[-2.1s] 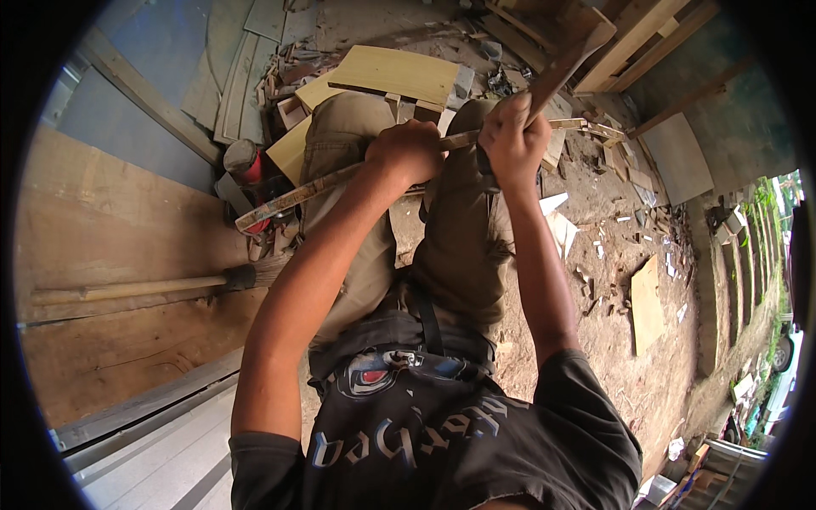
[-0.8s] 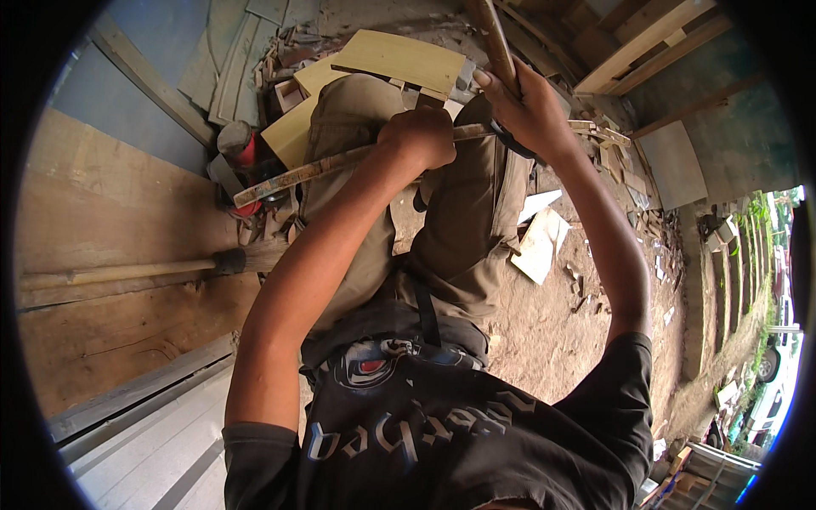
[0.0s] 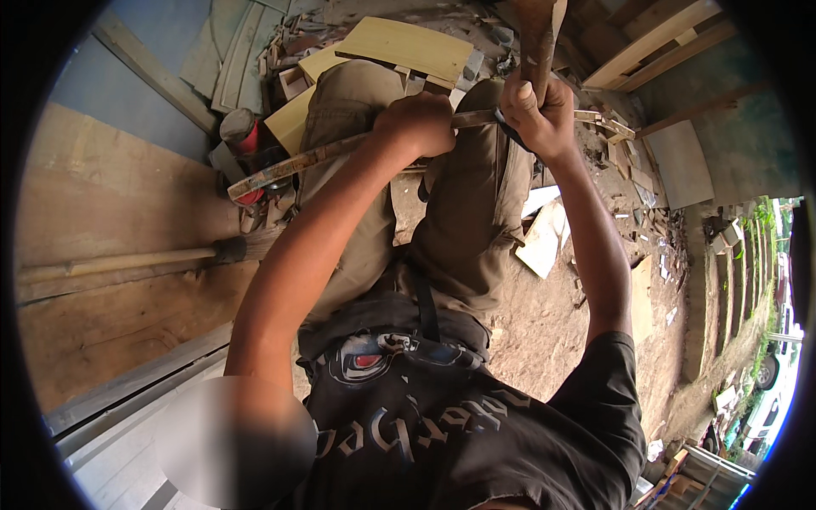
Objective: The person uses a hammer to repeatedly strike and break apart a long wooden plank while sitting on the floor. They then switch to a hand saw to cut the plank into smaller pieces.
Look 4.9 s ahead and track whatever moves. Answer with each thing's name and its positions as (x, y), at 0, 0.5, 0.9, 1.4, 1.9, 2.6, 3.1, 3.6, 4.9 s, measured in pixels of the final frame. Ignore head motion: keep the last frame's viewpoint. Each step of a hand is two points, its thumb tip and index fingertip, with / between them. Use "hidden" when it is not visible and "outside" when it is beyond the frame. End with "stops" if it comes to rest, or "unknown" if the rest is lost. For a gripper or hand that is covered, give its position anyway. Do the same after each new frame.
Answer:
long narrow wooden plank: (459, 120) (457, 119) (471, 125) (467, 120) (464, 125) (451, 116) (404, 51) (415, 83) (468, 59)
claw hammer with wooden handle: (533, 76) (592, 104) (508, 69) (575, 76) (592, 91) (551, 238) (574, 127) (488, 93) (526, 112)
left hand: (444, 133)/(436, 125) (456, 142)/(434, 140) (470, 143)/(442, 135) (464, 143)/(438, 131) (465, 141)/(440, 134) (458, 136)/(421, 133) (399, 72)/(380, 66) (402, 97)/(383, 98) (427, 88)/(410, 115)
right hand: (512, 85)/(515, 104) (617, 85)/(573, 101) (525, 52)/(515, 86) (628, 59)/(567, 83) (635, 77)/(581, 81) (567, 215)/(550, 215) (571, 135)/(547, 132) (488, 106)/(493, 97) (505, 112)/(507, 123)

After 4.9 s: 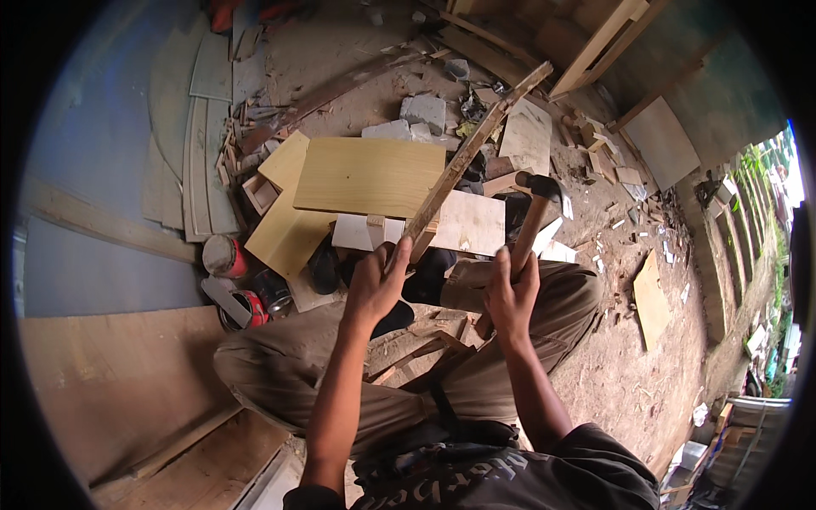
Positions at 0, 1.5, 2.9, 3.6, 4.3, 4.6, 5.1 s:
long narrow wooden plank: (446, 181) (322, 226) (329, 240) (340, 234) (326, 243) stops
claw hammer with wooden handle: (524, 242) (403, 274) (396, 199) (407, 195) (438, 227) (410, 208) (412, 207)
left hand: (412, 244)/(400, 265) (260, 139)/(313, 163) (263, 143)/(321, 161) (285, 133)/(340, 159) (298, 138)/(312, 158) (298, 141)/(314, 165) (316, 136)/(315, 165)
right hand: (501, 251)/(505, 259) (413, 294)/(402, 281) (354, 212)/(357, 219) (361, 196)/(388, 223) (438, 179)/(434, 231) (410, 145)/(412, 204) (481, 148)/(422, 173)

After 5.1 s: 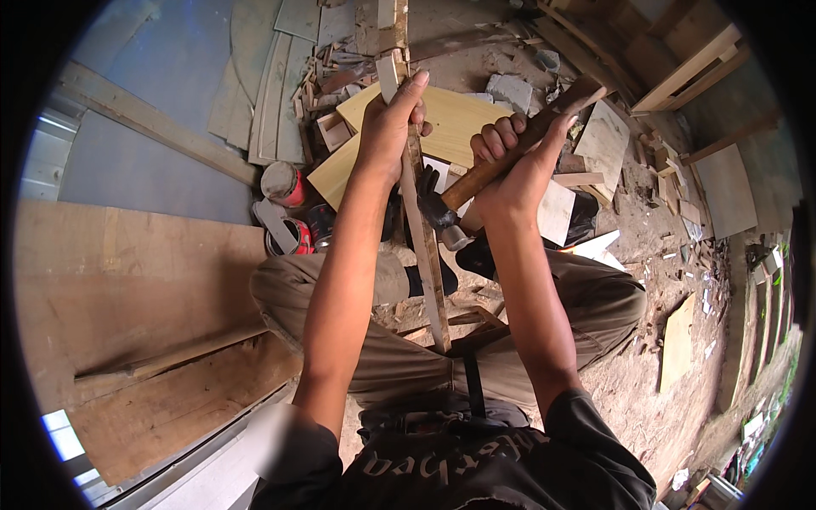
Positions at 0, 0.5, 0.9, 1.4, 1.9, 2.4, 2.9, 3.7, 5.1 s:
long narrow wooden plank: (412, 176) (420, 177) (422, 178) (385, 181) (409, 181) (419, 181) (395, 186) (389, 177) (493, 178)
claw hammer with wooden handle: (504, 159) (529, 156) (505, 138) (560, 156) (477, 143) (482, 179) (562, 180) (502, 279) (513, 244)
left hand: (424, 72)/(416, 99) (436, 78)/(428, 100) (439, 80)/(432, 99) (381, 93)/(375, 111) (420, 87)/(415, 108) (431, 86)/(425, 107) (395, 96)/(387, 113) (374, 93)/(380, 110) (531, 104)/(511, 123)
right hand: (578, 122)/(519, 131) (597, 133)/(527, 142) (559, 132)/(478, 162) (632, 141)/(546, 185) (436, 131)/(434, 175) (426, 181)/(452, 201) (549, 139)/(549, 202) (498, 281)/(492, 277) (507, 282)/(510, 259)

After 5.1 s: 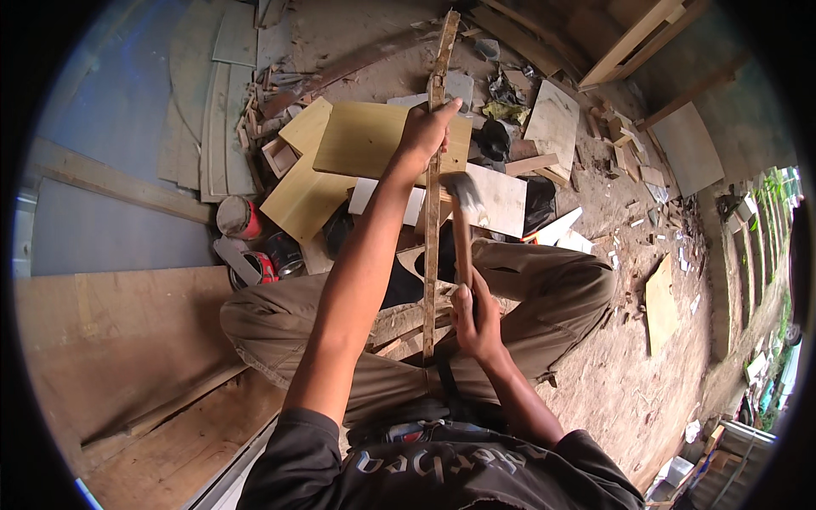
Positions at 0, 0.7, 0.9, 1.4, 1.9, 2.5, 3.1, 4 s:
claw hammer with wooden handle: (463, 249) (492, 253) (469, 262) (467, 240) (467, 239) (483, 255) (465, 239) (465, 213)
left hand: (462, 101)/(445, 125) (459, 103)/(444, 128) (459, 103)/(443, 129) (419, 89)/(446, 115) (427, 90)/(451, 115) stops
right hand: (462, 289)/(463, 264) (481, 307)/(478, 269) (462, 299)/(463, 270) (466, 294)/(460, 264) (466, 290)/(466, 261) (463, 299)/(462, 266) (463, 286)/(458, 265) (464, 257)/(463, 242)

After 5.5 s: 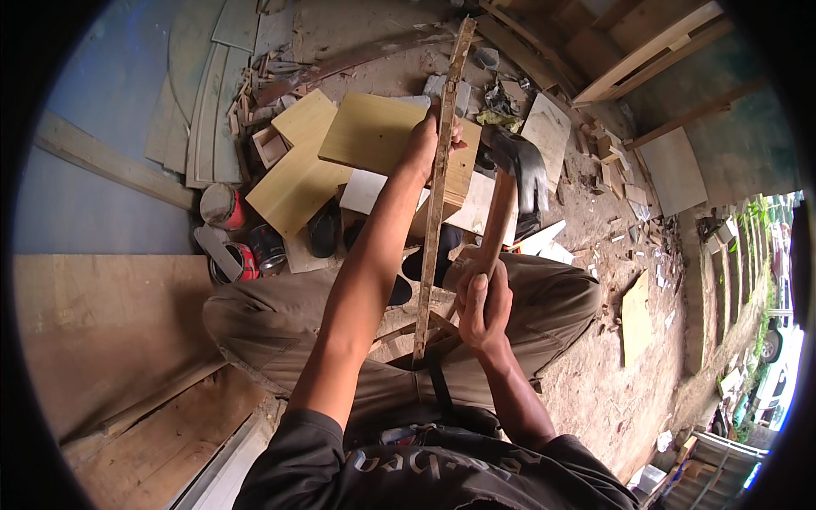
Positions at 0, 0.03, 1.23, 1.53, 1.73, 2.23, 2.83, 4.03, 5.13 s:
claw hammer with wooden handle: (495, 229) (496, 232) (479, 219) (462, 212) (494, 179) (494, 174) (492, 170) (491, 175) (458, 239)
right hand: (476, 273)/(469, 252) (478, 275)/(472, 252) (470, 261)/(460, 250) (461, 249)/(452, 244) (485, 220)/(469, 209) (484, 206)/(466, 203) (483, 210)/(471, 202) (488, 208)/(477, 209) (458, 272)/(464, 281)

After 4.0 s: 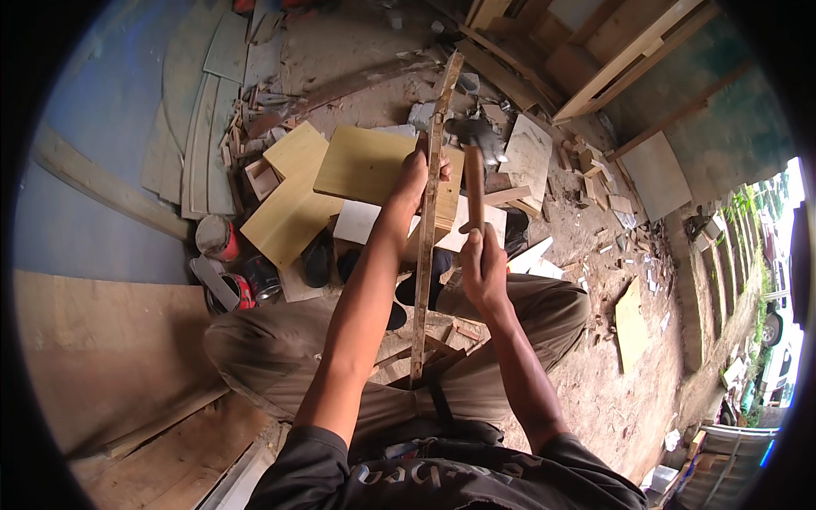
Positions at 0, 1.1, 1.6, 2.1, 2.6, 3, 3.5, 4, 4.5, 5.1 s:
long narrow wooden plank: (428, 210) (423, 212) (427, 213) (430, 212) (429, 215) (428, 215) (438, 211) (439, 213) (434, 224) (508, 192)
claw hammer with wooden handle: (476, 201) (445, 263) (448, 273) (482, 239) (467, 291) (454, 279) (465, 266) (467, 262) (465, 270) (563, 239)
left hand: (420, 130)/(438, 157) (414, 135)/(437, 155) (418, 135)/(442, 157) (427, 141)/(445, 158) (419, 137)/(444, 154) (423, 133)/(446, 150) (445, 120)/(462, 133) (378, 210)/(390, 211) (433, 274)/(433, 278) (506, 228)/(498, 221)
right hand: (474, 232)/(464, 234) (449, 294)/(455, 302) (451, 306)/(454, 310) (472, 278)/(472, 284) (462, 319)/(458, 320) (452, 313)/(450, 322) (430, 310)/(443, 304) (436, 303)/(443, 302) (459, 297)/(455, 301) (563, 241)/(558, 254)

